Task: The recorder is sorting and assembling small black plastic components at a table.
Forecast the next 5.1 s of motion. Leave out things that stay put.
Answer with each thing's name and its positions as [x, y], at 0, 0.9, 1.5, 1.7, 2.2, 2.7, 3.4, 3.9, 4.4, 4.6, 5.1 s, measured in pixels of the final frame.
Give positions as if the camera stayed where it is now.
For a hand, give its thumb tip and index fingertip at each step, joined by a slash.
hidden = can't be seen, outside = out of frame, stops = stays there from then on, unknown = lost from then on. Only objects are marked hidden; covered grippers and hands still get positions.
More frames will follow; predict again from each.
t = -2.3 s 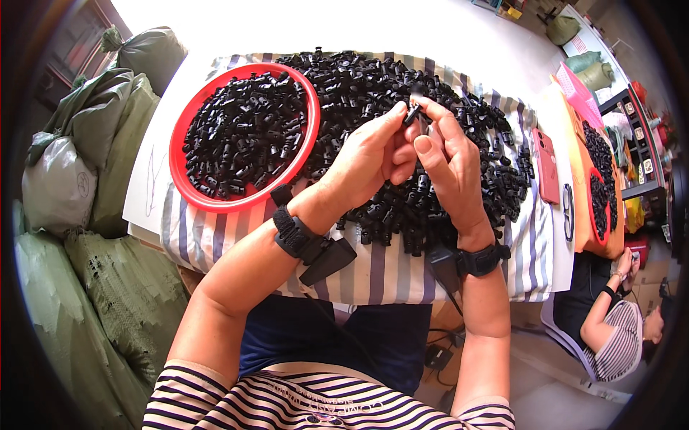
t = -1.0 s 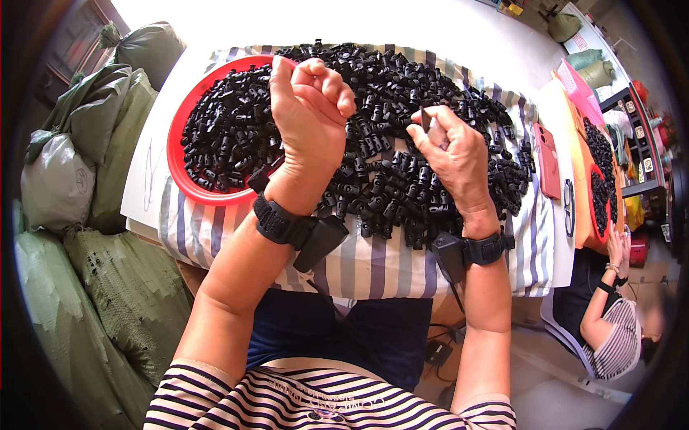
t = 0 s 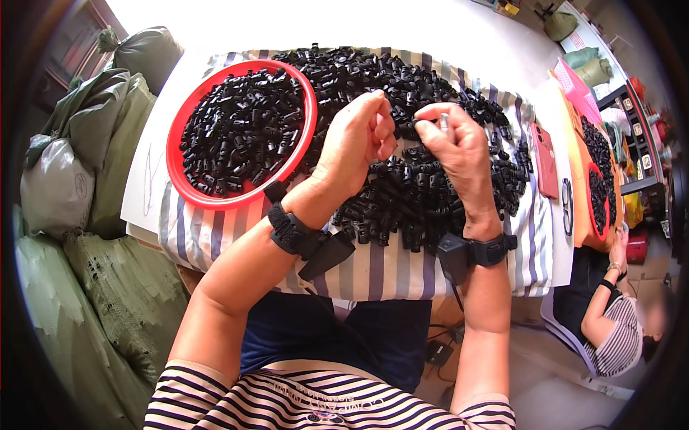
small metal blade tool: [444, 125] [453, 124] [453, 125] [453, 126] [457, 123] [460, 121] [453, 123] [456, 124] [428, 116] [415, 122] [417, 120]
small black plastic part: [417, 121] [423, 126] [423, 122] [425, 122] [424, 132] [425, 126] [421, 132] [426, 133] [409, 107] stops
left hand: [380, 93]/[387, 118] [416, 116]/[426, 139] [411, 106]/[434, 126] [414, 109]/[438, 121] [418, 109]/[430, 144] [416, 107]/[428, 147] [419, 114]/[428, 144] [423, 117]/[424, 150] [398, 100]/[406, 131] stops
right hand: [424, 128]/[424, 120] [421, 124]/[421, 107] [422, 124]/[424, 115] [422, 124]/[425, 116] [428, 121]/[428, 120] [435, 118]/[430, 117] [431, 118]/[425, 121] [432, 120]/[427, 122] [424, 127]/[426, 98] [407, 137]/[421, 98] [405, 138]/[421, 103]

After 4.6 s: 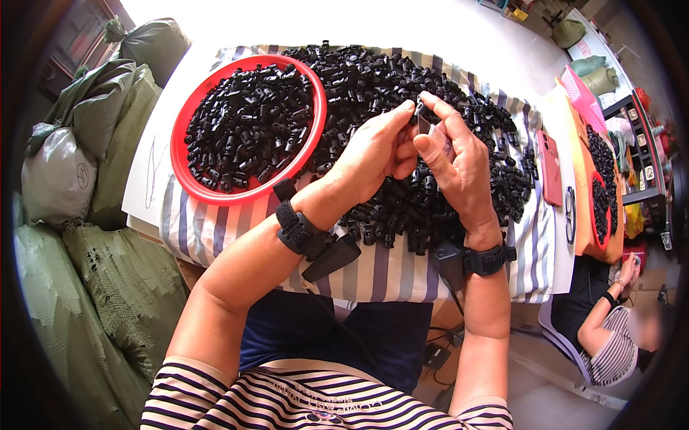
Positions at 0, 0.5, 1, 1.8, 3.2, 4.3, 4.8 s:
small metal blade tool: [423, 125] [426, 122] [423, 130] hidden hidden [418, 128] [446, 132]
left hand: [407, 104]/[415, 133] [406, 100]/[409, 134] [332, 64]/[365, 91] [285, 50]/[320, 67] [341, 66]/[364, 92] [386, 83]/[391, 110] [403, 102]/[417, 128]
right hand: [415, 140]/[430, 101] [413, 140]/[430, 105] [410, 141]/[422, 122] [388, 205]/[375, 195] [451, 161]/[473, 138] [415, 136]/[429, 123] [414, 127]/[425, 102]

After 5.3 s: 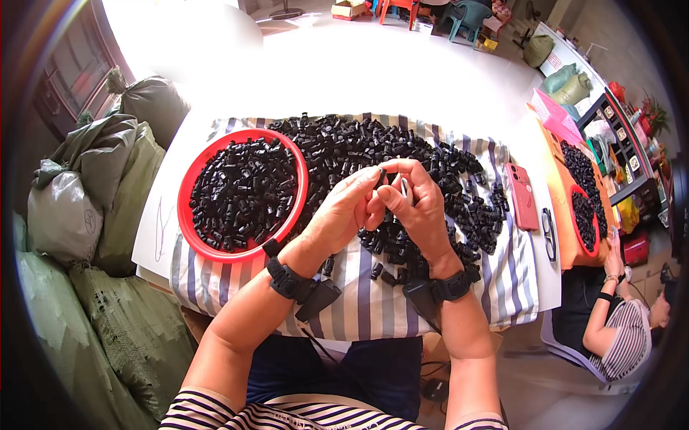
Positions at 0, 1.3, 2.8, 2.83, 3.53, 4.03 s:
small metal blade tool: [406, 190] [418, 182] [410, 183] [415, 182] [421, 179] [420, 178]
small black plastic part: [383, 177] [394, 188] hidden hidden hidden hidden
left hand: [370, 168]/[386, 181] [384, 176]/[390, 205] [345, 153]/[360, 177] [354, 157]/[367, 182] [383, 175]/[392, 196] [387, 177]/[395, 202]
right hand: [380, 189]/[386, 172] [395, 177]/[398, 181] [381, 189]/[392, 181] [385, 184]/[393, 178] [397, 171]/[397, 175] [396, 172]/[402, 183]

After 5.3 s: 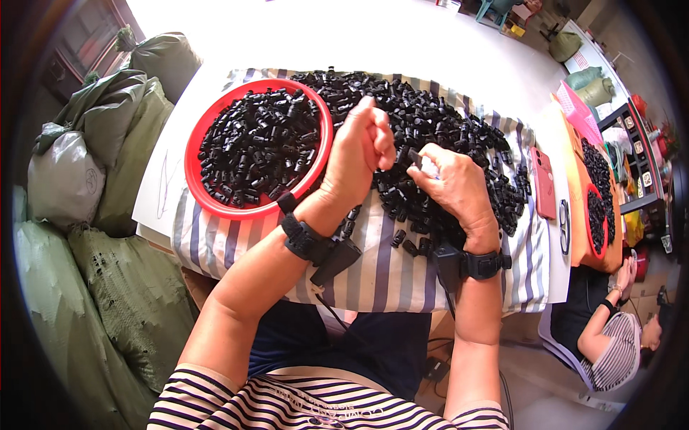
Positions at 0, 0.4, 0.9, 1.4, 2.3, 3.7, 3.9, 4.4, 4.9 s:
small metal blade tool: [416, 159] [449, 143] [446, 144] [422, 137] [433, 138] [454, 141] [454, 141] [440, 152] [449, 143]
small black plastic part: hidden [423, 142] [416, 147] [411, 130] [359, 93] hidden hidden hidden hidden
left hand: [367, 99]/[384, 126] [417, 134]/[425, 154] [411, 128]/[437, 143] [400, 123]/[410, 147] [347, 88]/[366, 111] [418, 134]/[420, 158] [413, 129]/[416, 153] [412, 127]/[427, 150] [416, 128]/[419, 161]
right hand: [411, 171]/[427, 161] [430, 136]/[426, 137] [421, 138]/[420, 140] [413, 147]/[421, 123] [415, 145]/[429, 127] [429, 137]/[428, 133] [427, 138]/[426, 134] [410, 150]/[417, 139] [427, 138]/[423, 141]

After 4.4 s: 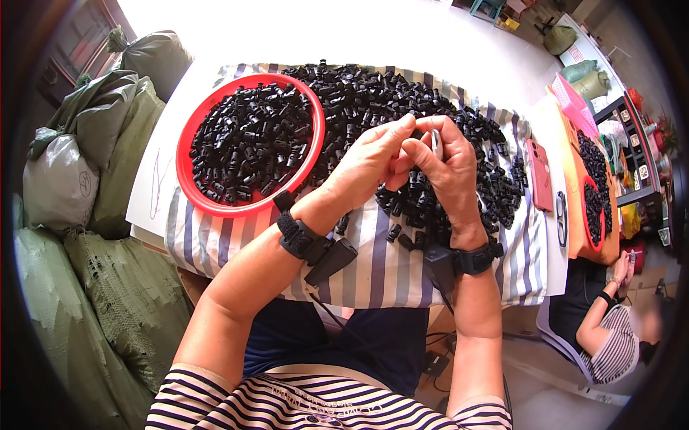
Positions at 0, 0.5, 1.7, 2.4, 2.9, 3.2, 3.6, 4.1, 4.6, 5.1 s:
small metal blade tool: [436, 144] [445, 134] [407, 132] [404, 132] [447, 136] [441, 138] [445, 139] [408, 132] [409, 131] [397, 146]
small black plastic part: [417, 133] [415, 141] [407, 122] [405, 122] [403, 122] [411, 143] [412, 140] [401, 121] [405, 121] hidden
left hand: [407, 119]/[422, 142] [411, 120]/[414, 153] [394, 119]/[410, 134] [393, 119]/[409, 135] [393, 113]/[403, 140] [408, 127]/[429, 132] [407, 122]/[415, 148] [391, 115]/[403, 132] [387, 112]/[401, 129] [333, 83]/[366, 109]
right hand: [405, 142]/[412, 131] [423, 130]/[418, 133] [399, 144]/[412, 114] [396, 143]/[410, 114] [420, 131]/[430, 114] [417, 130]/[421, 133] [422, 127]/[424, 131] [398, 145]/[411, 113] [397, 144]/[412, 111] [394, 156]/[404, 141]

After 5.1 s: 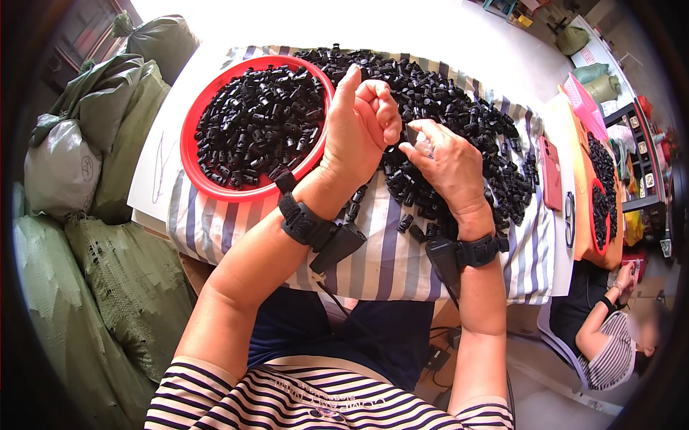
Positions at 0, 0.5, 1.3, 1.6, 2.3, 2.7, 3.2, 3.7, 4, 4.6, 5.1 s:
small metal blade tool: [410, 134] [462, 131] [462, 127] [449, 116] [423, 120] [420, 121] [447, 123] [455, 128] [462, 124] [456, 128] [453, 129]
left hand: [347, 66]/[381, 94] [419, 106]/[430, 129] [425, 109]/[434, 137] [417, 104]/[426, 134] [410, 104]/[425, 128] [411, 103]/[422, 127] [420, 107]/[425, 138] [423, 111]/[427, 143] [427, 114]/[432, 143] stops
right hand: [407, 144]/[417, 130] [435, 118]/[437, 111] [436, 118]/[434, 119] [434, 122]/[436, 103] [413, 132]/[425, 103] [411, 131]/[425, 101] [426, 123]/[431, 110] [435, 117]/[435, 123] [438, 117]/[438, 121] [437, 117]/[435, 122] [433, 118]/[436, 125]

